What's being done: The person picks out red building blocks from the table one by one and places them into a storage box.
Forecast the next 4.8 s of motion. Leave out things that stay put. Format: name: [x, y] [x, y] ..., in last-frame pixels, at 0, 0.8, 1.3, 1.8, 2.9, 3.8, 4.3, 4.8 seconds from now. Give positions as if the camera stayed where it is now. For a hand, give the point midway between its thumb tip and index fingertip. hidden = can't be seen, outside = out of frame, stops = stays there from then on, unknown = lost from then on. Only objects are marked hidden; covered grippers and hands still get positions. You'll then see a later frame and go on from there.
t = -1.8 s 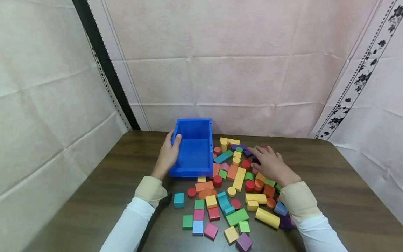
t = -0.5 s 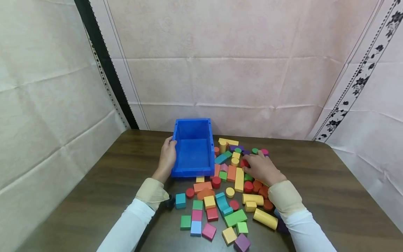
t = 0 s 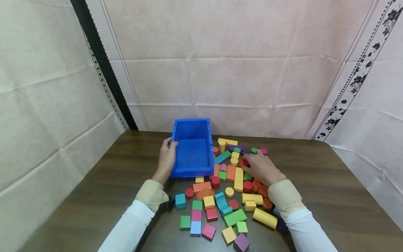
red wooden block: [244, 163] [245, 162] [244, 160] [244, 156] [242, 154] stops
right hand: [240, 166] [241, 164] [241, 161] [239, 158] [238, 155] stops

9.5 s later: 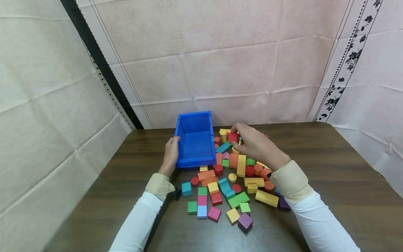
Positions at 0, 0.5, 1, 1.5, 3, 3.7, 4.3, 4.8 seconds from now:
right hand: [231, 140] [230, 140] [227, 141] [227, 141] [225, 140] [224, 139] [223, 141] [222, 142]

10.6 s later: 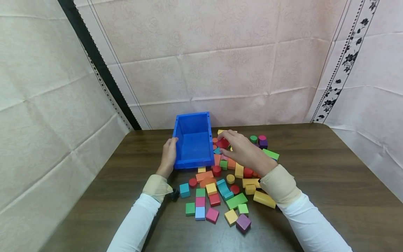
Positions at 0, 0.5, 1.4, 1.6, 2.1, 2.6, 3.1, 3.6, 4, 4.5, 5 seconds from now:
red wooden block: [223, 143] [219, 146] [212, 148] [210, 149] [207, 151] [206, 151] [205, 151] [205, 151] [204, 146] [200, 145] [199, 145]
right hand: [217, 146] [213, 148] [207, 151] [206, 152] [203, 155] [202, 155] [202, 154] [202, 151] [201, 146] [198, 147] [196, 146]

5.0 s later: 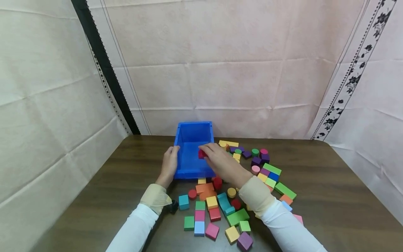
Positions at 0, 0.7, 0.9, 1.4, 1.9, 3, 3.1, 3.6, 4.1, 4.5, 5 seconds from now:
red wooden block: [202, 154] [202, 155] [202, 156] [202, 158] [202, 158] [202, 163] stops
right hand: [200, 155] [199, 155] [199, 156] [199, 157] [199, 158] [201, 161] [201, 161] [201, 162] [203, 165] stops

